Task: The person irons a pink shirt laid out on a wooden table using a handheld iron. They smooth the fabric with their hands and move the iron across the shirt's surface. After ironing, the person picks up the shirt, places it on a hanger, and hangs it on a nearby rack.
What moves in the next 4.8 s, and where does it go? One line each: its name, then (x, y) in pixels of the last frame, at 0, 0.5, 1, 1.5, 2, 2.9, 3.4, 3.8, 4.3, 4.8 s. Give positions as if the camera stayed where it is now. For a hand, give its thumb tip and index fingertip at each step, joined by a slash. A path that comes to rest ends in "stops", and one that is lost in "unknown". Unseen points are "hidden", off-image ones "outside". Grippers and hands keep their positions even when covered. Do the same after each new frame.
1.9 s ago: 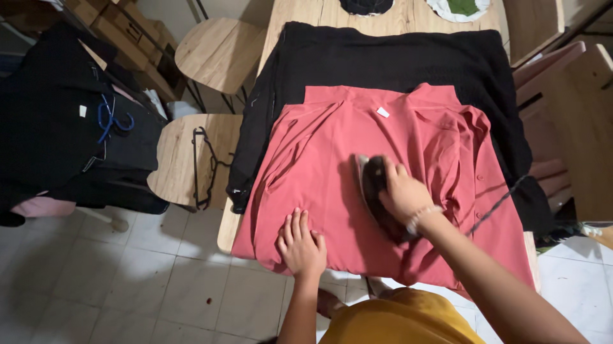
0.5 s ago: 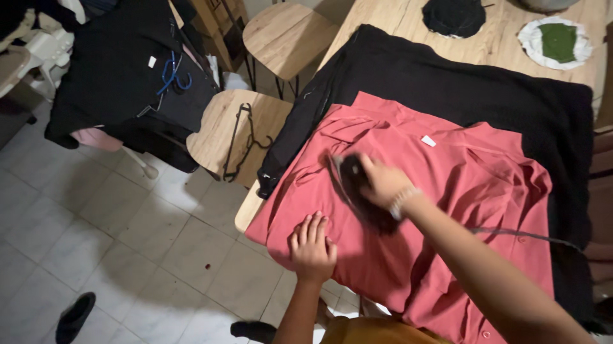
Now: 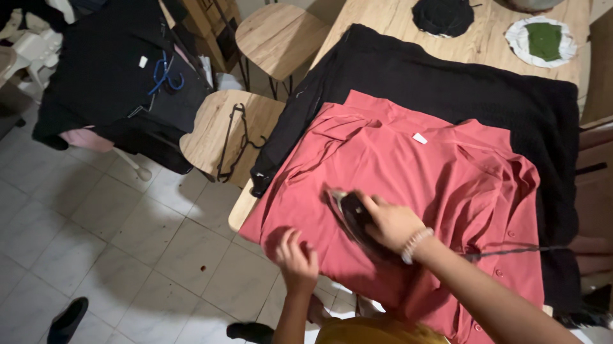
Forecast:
black clothes iron: (360, 223) (322, 175) (370, 208) (361, 180) (381, 142) (379, 200) (420, 158) (510, 97) (573, 30) (593, 16)
left hand: (309, 245)/(298, 231) (268, 318)/(261, 309) (296, 268)/(291, 257) (315, 214)/(305, 198) (319, 209)/(307, 193) (322, 202)/(311, 187) (314, 209)/(305, 194) (399, 182)/(398, 159) (415, 179)/(413, 155) (416, 177)/(418, 153)
right hand: (370, 228)/(358, 190) (319, 174)/(308, 142) (374, 211)/(366, 178) (365, 172)/(356, 150) (381, 126)/(377, 99) (393, 196)/(383, 172) (442, 148)/(430, 132) (593, 62)/(596, 49) outside outside

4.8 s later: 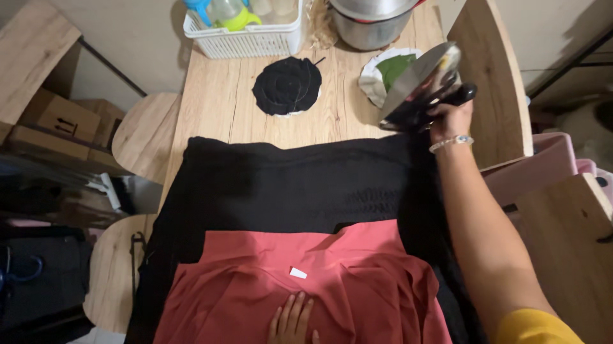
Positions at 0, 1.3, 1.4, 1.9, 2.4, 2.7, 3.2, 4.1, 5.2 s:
black clothes iron: (424, 93) (402, 111) stops
pink button-up shirt: (302, 291) outside outside outside outside outside outside outside outside
black plastic hanger: (137, 268) (137, 268) (137, 268) (137, 268) (137, 268) (137, 268) (137, 268) (155, 323) (151, 290)
left hand: (315, 326)/(308, 298) (201, 303)/(209, 291) (167, 326)/(176, 314) outside outside outside outside outside outside
right hand: (434, 109)/(451, 89) (395, 289)/(385, 272) (384, 316)/(379, 293) outside outside outside outside outside (118, 342)/outside

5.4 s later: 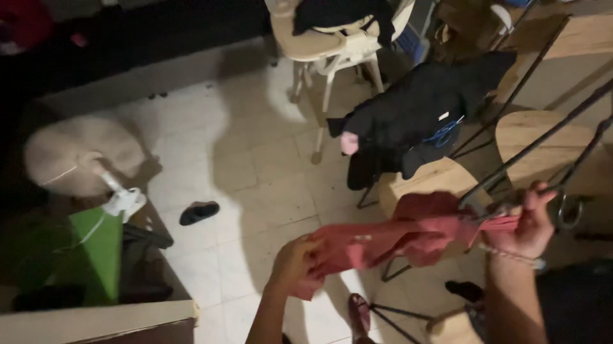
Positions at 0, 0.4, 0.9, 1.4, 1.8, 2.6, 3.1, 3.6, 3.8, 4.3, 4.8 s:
pink button-up shirt: (388, 239) (299, 268) outside outside outside outside outside outside outside outside outside
black plastic hanger: (546, 162) (370, 262) outside outside outside outside outside outside outside outside outside
left hand: (314, 250)/(318, 241) (243, 227)/(258, 215) outside outside outside outside outside outside outside outside outside
right hand: (544, 195)/(536, 190) (421, 289)/(414, 275) outside outside outside outside outside outside outside outside outside

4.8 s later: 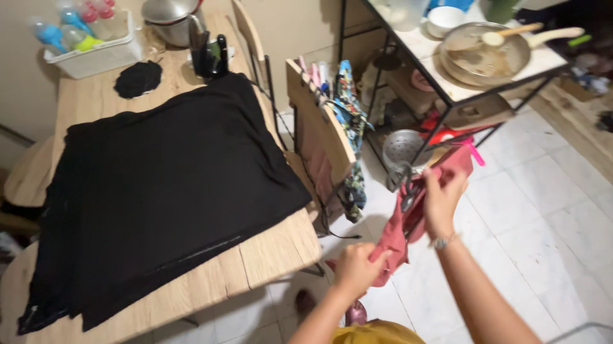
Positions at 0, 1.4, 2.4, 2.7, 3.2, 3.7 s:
pink button-up shirt: (412, 215) (352, 119) (332, 143) stops
black plastic hanger: (410, 193) (331, 90) (322, 82) hidden hidden hidden
left hand: (390, 253)/(374, 259) (302, 157)/(302, 164) (258, 181)/(253, 180) (213, 227)/(203, 217) (190, 275)/(180, 257) (239, 330)/(223, 303)
right hand: (427, 171)/(442, 170) (338, 95)/(337, 94) (315, 116)/(314, 100) (292, 172)/(288, 154) (263, 255)/(255, 233) (319, 315)/(311, 292)

